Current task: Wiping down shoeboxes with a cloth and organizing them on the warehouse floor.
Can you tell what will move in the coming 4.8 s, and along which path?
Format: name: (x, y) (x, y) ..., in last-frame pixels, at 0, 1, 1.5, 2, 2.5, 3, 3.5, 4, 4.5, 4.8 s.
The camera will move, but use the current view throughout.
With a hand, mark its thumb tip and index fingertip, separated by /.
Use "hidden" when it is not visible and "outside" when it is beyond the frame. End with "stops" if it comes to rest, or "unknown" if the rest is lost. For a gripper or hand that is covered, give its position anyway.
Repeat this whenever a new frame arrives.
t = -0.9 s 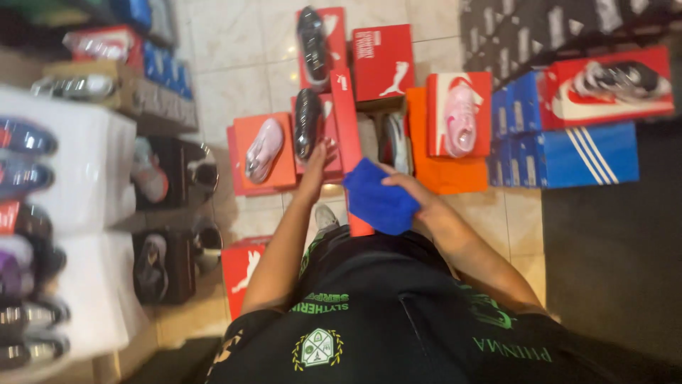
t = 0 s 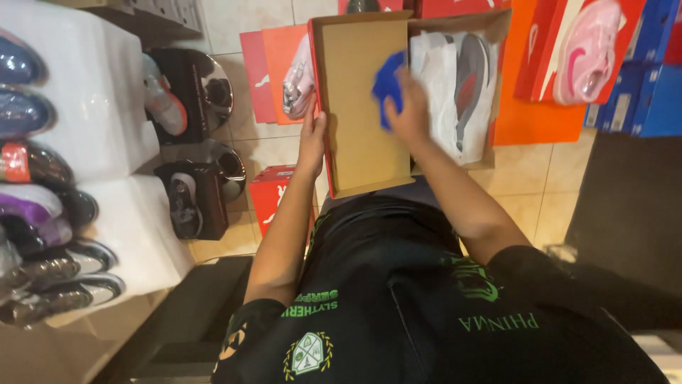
red Puma shoebox with grey sneakers: (410, 101) (393, 97) stops
blue cloth: (390, 87) (387, 48) (383, 45) (371, 91) (388, 119) (374, 147) (392, 137) (323, 39) (343, 59) (382, 105)
right hand: (383, 106)/(391, 77) (382, 55)/(394, 29) (375, 54)/(382, 30) (362, 107)/(371, 80) (376, 134)/(389, 107) (363, 163)/(373, 136) (383, 144)/(395, 120) (326, 53)/(326, 23) (345, 82)/(348, 55) (368, 119)/(378, 95)

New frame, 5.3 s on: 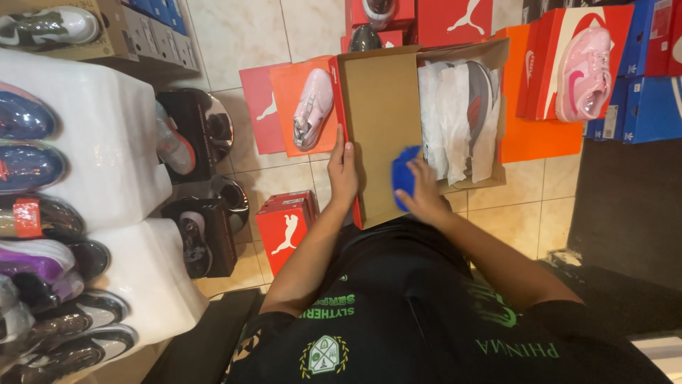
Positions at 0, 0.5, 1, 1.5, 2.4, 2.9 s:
red Puma shoebox with grey sneakers: (420, 130) (418, 130) (417, 136) (459, 132) (429, 129) (437, 127)
blue cloth: (405, 176) (397, 175) (383, 73) (512, 182) (469, 184) (485, 185)
left hand: (350, 145)/(341, 125) (352, 146)/(343, 127) (355, 148)/(344, 126) (445, 140)/(420, 112) (404, 155)/(382, 145) (413, 173)/(384, 149)
right hand: (394, 193)/(402, 165) (389, 186)/(395, 160) (379, 81)/(390, 51) (512, 188)/(511, 162) (464, 173)/(459, 154) (482, 171)/(468, 163)

